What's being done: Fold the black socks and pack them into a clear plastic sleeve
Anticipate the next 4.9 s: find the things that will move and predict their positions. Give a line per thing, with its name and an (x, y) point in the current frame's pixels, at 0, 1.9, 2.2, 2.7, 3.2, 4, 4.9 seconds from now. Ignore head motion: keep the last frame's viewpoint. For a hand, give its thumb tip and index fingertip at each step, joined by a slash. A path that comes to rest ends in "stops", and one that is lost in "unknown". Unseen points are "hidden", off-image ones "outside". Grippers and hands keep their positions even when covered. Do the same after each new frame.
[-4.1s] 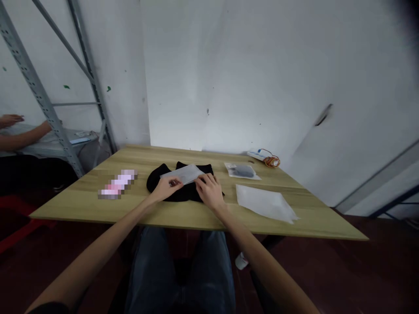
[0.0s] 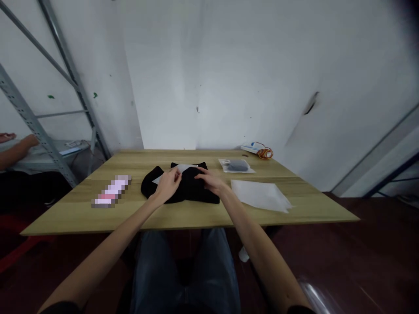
clear plastic sleeve with label: (179, 170) (181, 173) (183, 174) (185, 176) (185, 177) (182, 179) (185, 183)
folded black socks: (189, 177) (182, 181) (181, 181) (184, 181) stops
left hand: (180, 173)/(180, 177) (176, 188)/(177, 177) (177, 188)/(179, 178) (177, 183)/(179, 179) (187, 190)/(187, 177) (192, 187)/(193, 188) (167, 171)/(162, 179)
right hand: (195, 177)/(192, 168) (180, 179)/(182, 175) (186, 183)/(187, 179) (194, 184)/(193, 181) (203, 184)/(199, 182) (205, 187)/(201, 187) (205, 175)/(206, 181)

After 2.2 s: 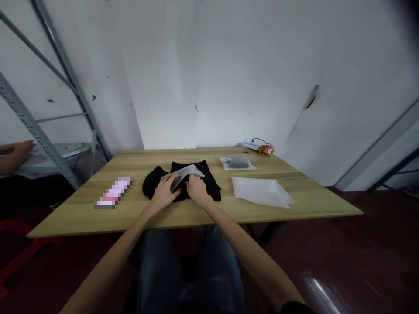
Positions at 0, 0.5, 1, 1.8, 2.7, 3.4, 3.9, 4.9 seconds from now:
clear plastic sleeve with label: (183, 174) (185, 176) (186, 177) (182, 179) (185, 182) (186, 174) (187, 174) (188, 178)
left hand: (178, 188)/(180, 177) (178, 183)/(180, 179) (188, 190)/(187, 177) (193, 186)/(194, 188) (167, 171)/(162, 179) (170, 164)/(172, 169) (171, 165)/(170, 171) (187, 175)/(184, 168)
right hand: (186, 182)/(187, 178) (195, 183)/(194, 181) (204, 183)/(200, 182) (206, 186)/(201, 186) (205, 174)/(206, 180) (206, 169)/(204, 172) unknown

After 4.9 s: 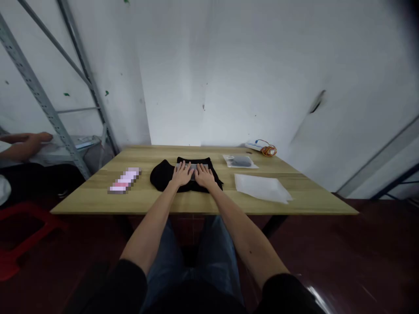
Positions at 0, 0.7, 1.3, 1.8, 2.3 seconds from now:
left hand: (193, 168)/(190, 162) (190, 170)/(187, 162) (189, 169)/(187, 159) (184, 195)/(184, 183) (184, 195)/(184, 183)
right hand: (196, 169)/(198, 164) (196, 168)/(199, 163) (199, 167)/(200, 160) (198, 193)/(199, 182) (197, 194)/(199, 182)

